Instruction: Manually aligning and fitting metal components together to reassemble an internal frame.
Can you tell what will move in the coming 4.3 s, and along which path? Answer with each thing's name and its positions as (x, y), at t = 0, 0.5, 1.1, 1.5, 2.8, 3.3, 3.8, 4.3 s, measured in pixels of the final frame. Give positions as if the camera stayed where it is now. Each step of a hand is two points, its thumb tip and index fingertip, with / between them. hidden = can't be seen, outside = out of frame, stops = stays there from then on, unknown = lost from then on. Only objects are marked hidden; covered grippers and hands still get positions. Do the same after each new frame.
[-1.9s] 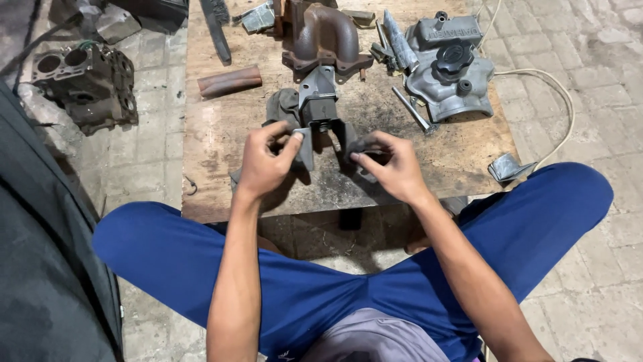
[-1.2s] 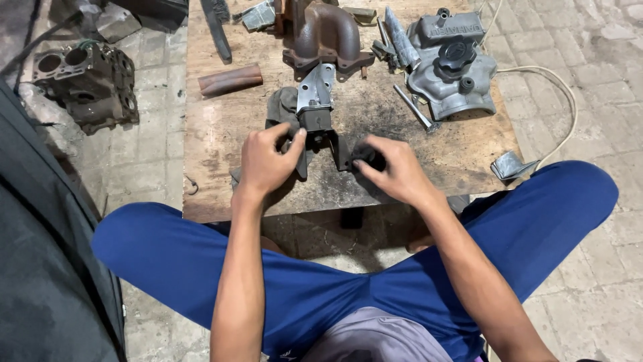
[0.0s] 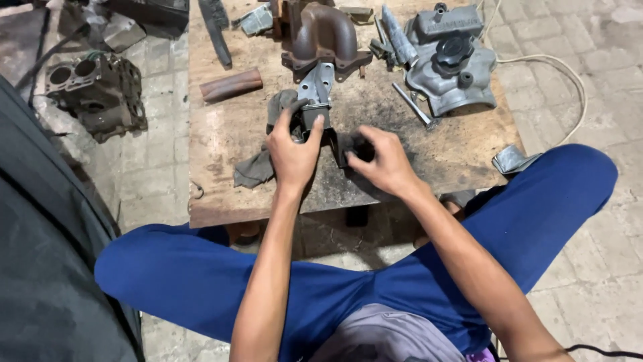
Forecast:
small dark piece of sandpaper: (354, 146) (350, 148) (350, 141) (352, 137) (353, 139) (344, 137) (344, 133) (350, 138)
left hand: (322, 119)/(307, 102) (308, 115)/(298, 105) (320, 126)/(304, 100) stops
right hand: (345, 157)/(354, 144) (342, 157)/(342, 143) (343, 155)/(346, 135) (343, 149)/(346, 129) (352, 149)/(351, 140) (337, 141)/(346, 140) (339, 139)/(347, 144) (344, 148)/(349, 146)

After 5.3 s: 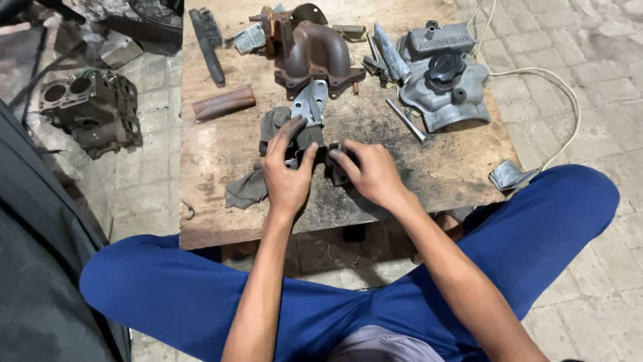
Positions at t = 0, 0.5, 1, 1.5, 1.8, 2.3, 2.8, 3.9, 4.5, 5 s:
right hand: (333, 157)/(345, 165) (335, 161)/(346, 166) (341, 166)/(348, 169) (335, 162)/(348, 165) (331, 153)/(347, 165) (329, 156)/(332, 153) (332, 152)/(333, 153) (338, 162)/(340, 136) (328, 153)/(335, 147) (334, 161)/(347, 156)

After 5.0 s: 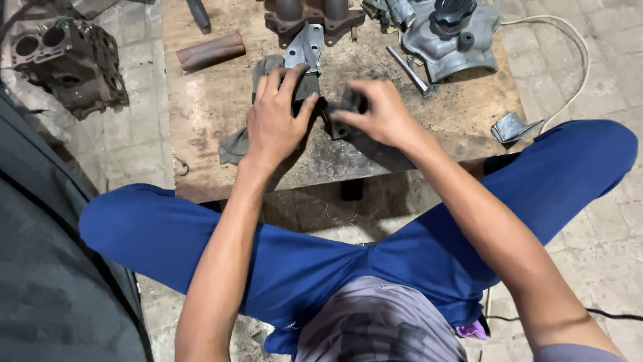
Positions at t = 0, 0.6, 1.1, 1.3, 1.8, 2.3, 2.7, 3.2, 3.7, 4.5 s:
small dark piece of sandpaper: (348, 104) (350, 109) (344, 102) (342, 95) (335, 96) (344, 102) (340, 100) (344, 104) (353, 93) (354, 114)
right hand: (336, 117)/(349, 111) (341, 119)/(352, 120) (334, 107)/(339, 108) (330, 102)/(332, 99) (327, 105)/(324, 109) (340, 111)/(343, 121) (333, 113)/(342, 121) (340, 117)/(343, 115) (348, 101)/(346, 94) (358, 127)/(361, 126)

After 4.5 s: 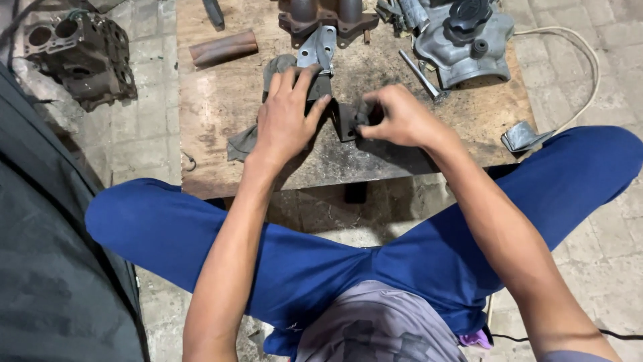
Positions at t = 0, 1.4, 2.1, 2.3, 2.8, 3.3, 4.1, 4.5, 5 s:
small dark piece of sandpaper: (363, 117) (359, 113) (350, 99) (360, 117) (358, 112) (350, 104) (346, 102) (345, 104) (348, 111)
right hand: (366, 130)/(369, 128) (353, 124)/(353, 119) (342, 113)/(351, 104) (357, 135)/(357, 113) (352, 128)/(350, 103) (347, 119)/(348, 112) (341, 111)/(345, 113) (340, 110)/(349, 115) (342, 119)/(352, 119)

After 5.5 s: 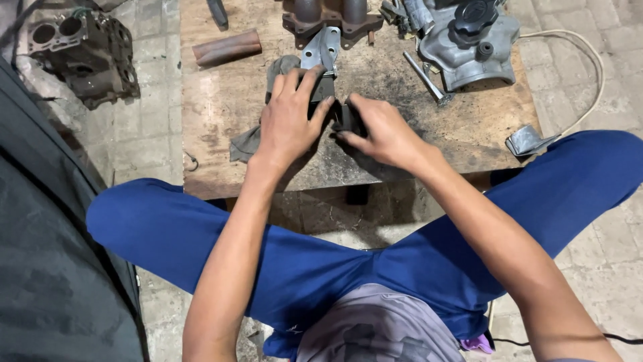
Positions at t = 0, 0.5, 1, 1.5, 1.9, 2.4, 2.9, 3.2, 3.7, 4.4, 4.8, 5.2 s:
small dark piece of sandpaper: (349, 120) (350, 112) (351, 112) (348, 106) (350, 116) (351, 122) (358, 111) (353, 122) (353, 112) (355, 122) stops
right hand: (343, 135)/(352, 119) (347, 118)/(354, 117) (347, 122)/(351, 97) (345, 115)/(352, 106) (348, 126)/(350, 97) (348, 142)/(352, 98) (341, 118)/(349, 83) (352, 142)/(362, 121) (346, 125)/(358, 112) (354, 140)/(362, 114) (354, 138)/(359, 112) (358, 140)/(366, 121)

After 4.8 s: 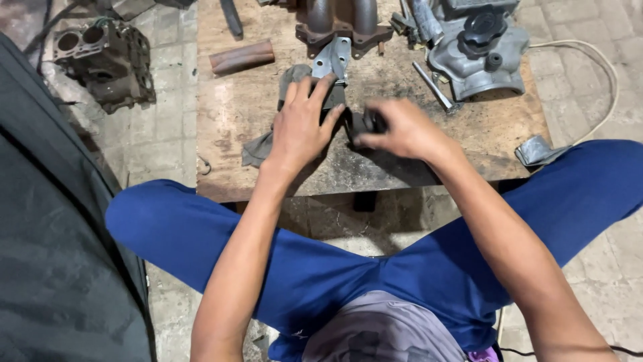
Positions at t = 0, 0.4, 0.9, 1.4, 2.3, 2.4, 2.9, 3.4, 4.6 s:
small dark piece of sandpaper: (365, 123) (364, 125) (373, 108) (373, 116) (389, 99) (379, 113) (370, 129) (370, 118) (402, 77)
right hand: (361, 143)/(366, 118) (365, 145)/(373, 126) (371, 128)/(372, 108) (367, 128)/(368, 114) (385, 107)/(382, 83) (375, 125)/(375, 109) (359, 145)/(373, 134) (358, 132)/(361, 109) (405, 81)/(392, 80)

